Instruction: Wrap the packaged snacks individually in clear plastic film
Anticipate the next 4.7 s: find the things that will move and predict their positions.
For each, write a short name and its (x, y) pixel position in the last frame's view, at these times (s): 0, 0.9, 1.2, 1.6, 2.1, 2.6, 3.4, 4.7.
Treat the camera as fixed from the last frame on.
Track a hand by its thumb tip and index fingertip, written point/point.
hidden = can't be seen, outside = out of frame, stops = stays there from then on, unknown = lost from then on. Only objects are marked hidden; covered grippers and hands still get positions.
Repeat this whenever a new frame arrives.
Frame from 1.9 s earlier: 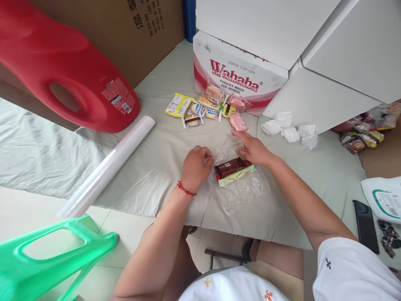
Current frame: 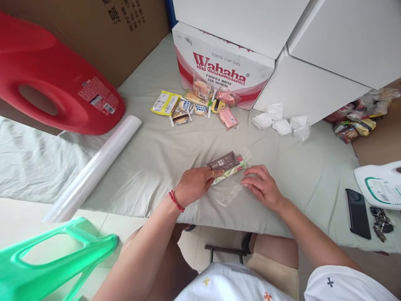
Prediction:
light green snack packet: (229, 173) (225, 174) (223, 174) (222, 174) (220, 175) (219, 175) (220, 175) (223, 173)
clear plastic film sheet: (230, 179) (224, 173) (221, 170) (219, 170) (214, 170) (215, 171) (216, 170) (219, 168)
left hand: (211, 177)/(222, 174) (210, 177)/(222, 174) (209, 174)/(220, 173) (215, 174)/(206, 180) (198, 165)/(194, 167) (205, 171)/(196, 173) (203, 168)/(197, 171) (205, 165)/(206, 168)
right hand: (246, 183)/(240, 184) (231, 159)/(230, 162) (225, 156)/(228, 159) stops

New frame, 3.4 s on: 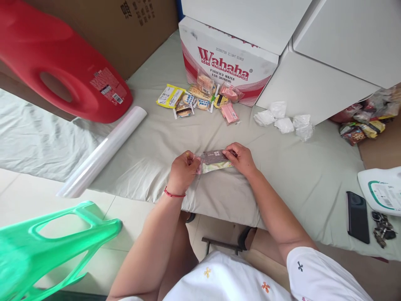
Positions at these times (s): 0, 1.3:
left hand: (201, 159)/(195, 162) (204, 157)/(204, 159)

